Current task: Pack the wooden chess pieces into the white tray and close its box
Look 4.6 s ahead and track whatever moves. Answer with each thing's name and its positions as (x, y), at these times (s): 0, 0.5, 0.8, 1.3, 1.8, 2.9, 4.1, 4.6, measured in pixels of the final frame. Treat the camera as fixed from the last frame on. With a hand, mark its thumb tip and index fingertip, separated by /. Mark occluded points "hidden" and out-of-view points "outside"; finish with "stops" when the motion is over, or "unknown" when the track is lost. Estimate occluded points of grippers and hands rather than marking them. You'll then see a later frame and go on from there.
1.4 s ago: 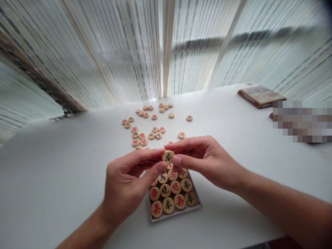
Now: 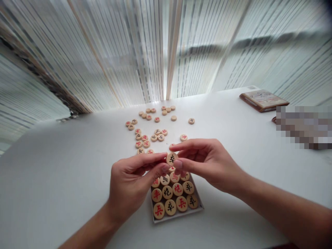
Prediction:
left hand: (169, 166)/(169, 156) (175, 171)/(170, 151) (171, 163)/(170, 147) (174, 164)/(173, 147) (173, 173)/(171, 155) (174, 170)/(173, 154) (178, 176)/(185, 165) (174, 170)/(177, 157)
right hand: (172, 174)/(167, 149) (172, 165)/(167, 153) (174, 165)/(168, 150) (173, 167)/(166, 152) (172, 173)/(168, 153) (170, 161)/(172, 173) (168, 178)/(179, 176) (173, 176)/(172, 167)

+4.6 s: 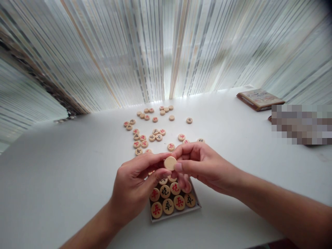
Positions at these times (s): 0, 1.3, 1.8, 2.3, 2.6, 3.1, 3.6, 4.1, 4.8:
round wooden chess piece with black 卒 character: (170, 163) (167, 160) (167, 159) (168, 161) (168, 164) (178, 159) (190, 162) (193, 199) (191, 201)
left hand: (171, 169)/(174, 156) (167, 165)/(167, 154) (169, 166)/(166, 156) (162, 160)/(164, 153) (167, 161)/(165, 154) (157, 152)/(162, 155) (155, 151)/(160, 154) (158, 154)/(163, 155) (158, 154)/(162, 155)
right hand: (170, 175)/(169, 166) (167, 174)/(162, 157) (166, 166)/(162, 160) (167, 171)/(162, 158) (166, 171)/(162, 164) (174, 170)/(171, 160) (188, 173)/(186, 163) (198, 204)/(194, 204) (194, 204)/(194, 207)

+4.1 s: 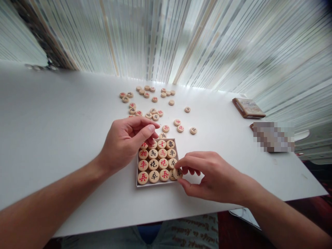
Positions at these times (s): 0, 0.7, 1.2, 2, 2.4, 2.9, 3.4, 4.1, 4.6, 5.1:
printed Chinese chess box lid: (271, 138) (271, 138) (271, 138) (271, 138) (271, 138) (271, 138) (268, 133) (195, 132) (166, 146) (164, 159)
left hand: (157, 127)/(160, 130) (156, 127)/(160, 130) (151, 121)/(158, 126) (138, 114)/(136, 130) (140, 116)/(127, 133) (139, 119)/(128, 133) (143, 117)/(131, 133) (173, 131)/(172, 118) (161, 165)/(142, 114) (155, 182)/(144, 132)
right hand: (181, 177)/(178, 177) (178, 176)/(176, 180) (183, 166)/(183, 166) (187, 115)/(189, 122) (185, 115)/(187, 126) (203, 122)/(201, 126) (256, 137)/(255, 140) (223, 130)/(209, 132) (184, 145)/(177, 128) (181, 154)/(174, 140)

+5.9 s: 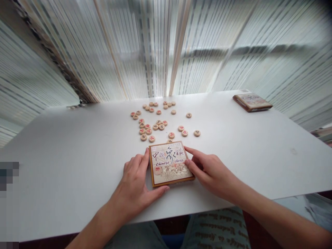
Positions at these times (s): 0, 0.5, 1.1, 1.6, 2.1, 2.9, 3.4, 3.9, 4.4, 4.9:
printed Chinese chess box lid: (171, 163) (170, 163) (169, 163) (170, 164) (170, 162) (170, 165) (170, 160) (174, 160) (158, 151) (164, 150)
left hand: (166, 185)/(153, 148) (159, 170)/(153, 151) (164, 167)/(161, 146) (166, 152)/(165, 143) (169, 147)/(166, 151) (169, 151)/(167, 151) (169, 146)/(167, 150) (169, 141)/(167, 146) (154, 129)/(153, 135) (160, 136)/(157, 136)
right hand: (185, 160)/(178, 150) (183, 162)/(178, 156) (174, 184)/(170, 147) (186, 190)/(168, 141) (189, 189)/(162, 139) (183, 191)/(164, 148) (186, 186)/(166, 145) (168, 141)/(170, 149) (157, 132)/(160, 135) (163, 134)/(170, 136)

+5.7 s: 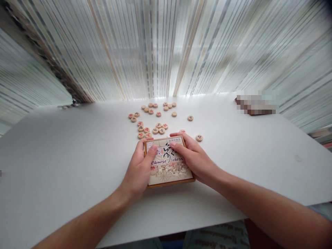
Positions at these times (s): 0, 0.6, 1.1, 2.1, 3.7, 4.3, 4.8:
printed Chinese chess box lid: (168, 161) (163, 154) (164, 151) (198, 161) (300, 122) (299, 123) (293, 124)
left hand: (159, 142)/(157, 139) (158, 143)/(154, 137) (161, 146)/(155, 144) (182, 151)/(187, 148) (286, 137)/(270, 121) (286, 139)/(270, 118) (244, 154)/(241, 140)
right hand: (168, 142)/(169, 138) (163, 156)/(166, 137) (163, 151)/(167, 142) (199, 150)/(192, 147) (283, 116)/(280, 116) (281, 120)/(281, 118) (283, 112)/(285, 109)

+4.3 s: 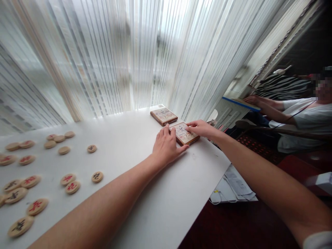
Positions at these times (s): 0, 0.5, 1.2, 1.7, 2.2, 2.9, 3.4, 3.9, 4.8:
printed Chinese chess box lid: (164, 116) (164, 116) (119, 140) outside (65, 206) (147, 176) (126, 197) (145, 167) (103, 194)
left hand: (187, 145)/(174, 129) (155, 180)/(154, 161) (104, 227)/(119, 210) unknown
right hand: (184, 128)/(185, 126) (183, 123)/(184, 120) unknown

